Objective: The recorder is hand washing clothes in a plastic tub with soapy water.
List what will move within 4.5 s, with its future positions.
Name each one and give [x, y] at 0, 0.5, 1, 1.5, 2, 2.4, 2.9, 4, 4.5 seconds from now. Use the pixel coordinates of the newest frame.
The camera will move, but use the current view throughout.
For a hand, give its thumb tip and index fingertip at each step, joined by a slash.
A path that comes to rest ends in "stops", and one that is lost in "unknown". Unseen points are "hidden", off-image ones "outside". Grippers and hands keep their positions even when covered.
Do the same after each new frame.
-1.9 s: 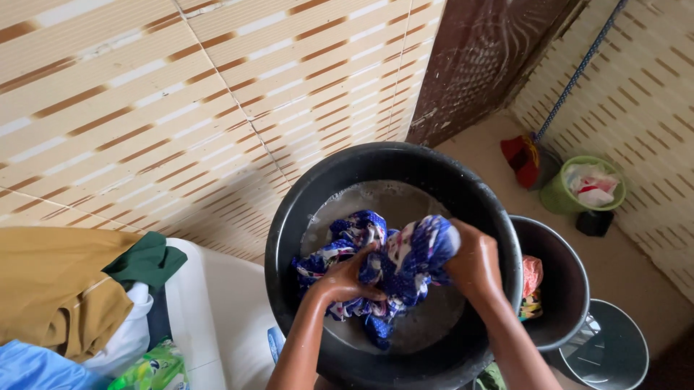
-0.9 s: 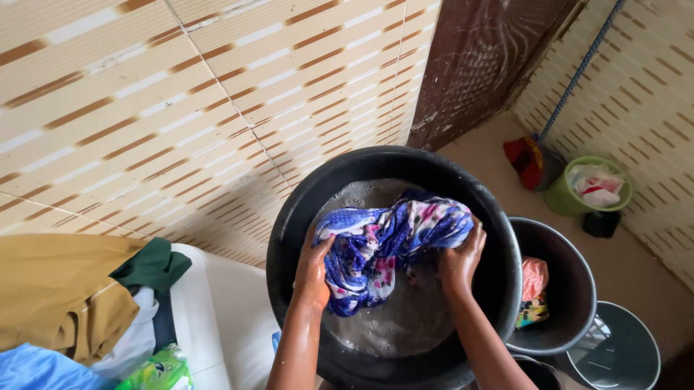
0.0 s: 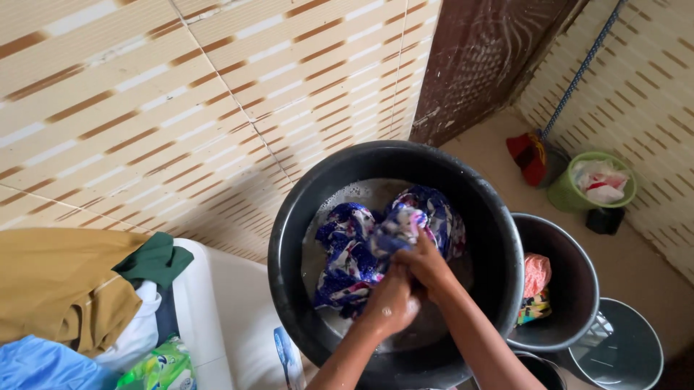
blue floral garment: [385, 244] [391, 254] [386, 254] [390, 265] [393, 273] [392, 274] [390, 282] [402, 278] [395, 291]
left hand: [418, 284]/[403, 258] [393, 263]/[409, 260] [397, 252]/[408, 259] [421, 231]/[431, 247] [438, 249]/[429, 257] [412, 236]/[403, 249] [397, 237]/[404, 237] [400, 243]/[382, 208] [390, 274]/[386, 276]
right hand: [395, 256]/[408, 220] [381, 283]/[403, 272] [406, 261]/[423, 264] [452, 258]/[434, 250] [442, 230]/[435, 238] [449, 237]/[425, 235] [419, 232]/[438, 235] [420, 246]/[422, 204] [397, 210]/[395, 184]

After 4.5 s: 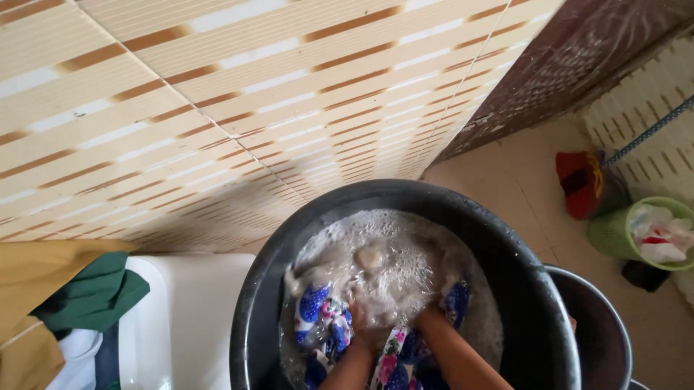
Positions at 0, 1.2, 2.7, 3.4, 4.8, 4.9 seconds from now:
blue floral garment: [385, 344] [371, 351] [386, 368] outside [405, 377] [397, 380]
left hand: [383, 313]/[379, 311] [341, 332]/[305, 318] [359, 313]/[372, 311] [385, 373]/[341, 360] [349, 338]/[312, 318] [337, 318]/[319, 310]
right hand: [407, 254]/[412, 225] [409, 320]/[427, 291] [421, 300]/[400, 307] [411, 383]/[418, 364] [462, 281]/[474, 257] [446, 298]/[464, 270]

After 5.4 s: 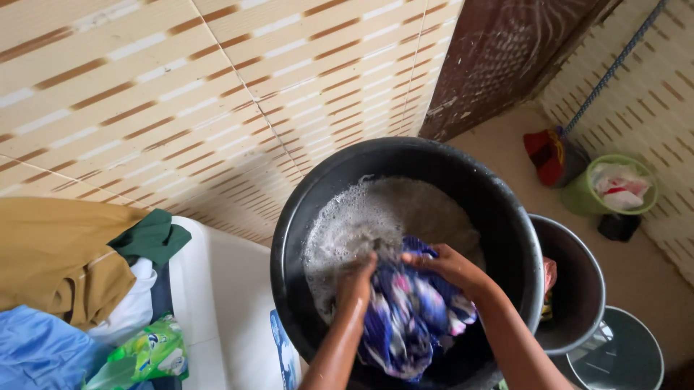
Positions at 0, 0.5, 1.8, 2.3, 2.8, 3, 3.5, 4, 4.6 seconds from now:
blue floral garment: [410, 309] [400, 282] [406, 293] [395, 302] [421, 267] [416, 279] [405, 285] [406, 279] [411, 284]
left hand: [374, 256]/[373, 261] [400, 279]/[390, 258] [362, 288]/[327, 284] [331, 283]/[357, 275] [365, 216]/[379, 235] [392, 250]/[371, 245] [386, 287]/[368, 259] [381, 270]/[377, 257] [354, 247]/[337, 244]
right hand: [406, 259]/[406, 270] [407, 270]/[427, 257] [449, 196]/[462, 216] [392, 230]/[390, 246] [439, 224]/[426, 231] [434, 229]/[432, 240] [406, 279]/[408, 253] [401, 255]/[395, 239] [467, 224]/[472, 227]

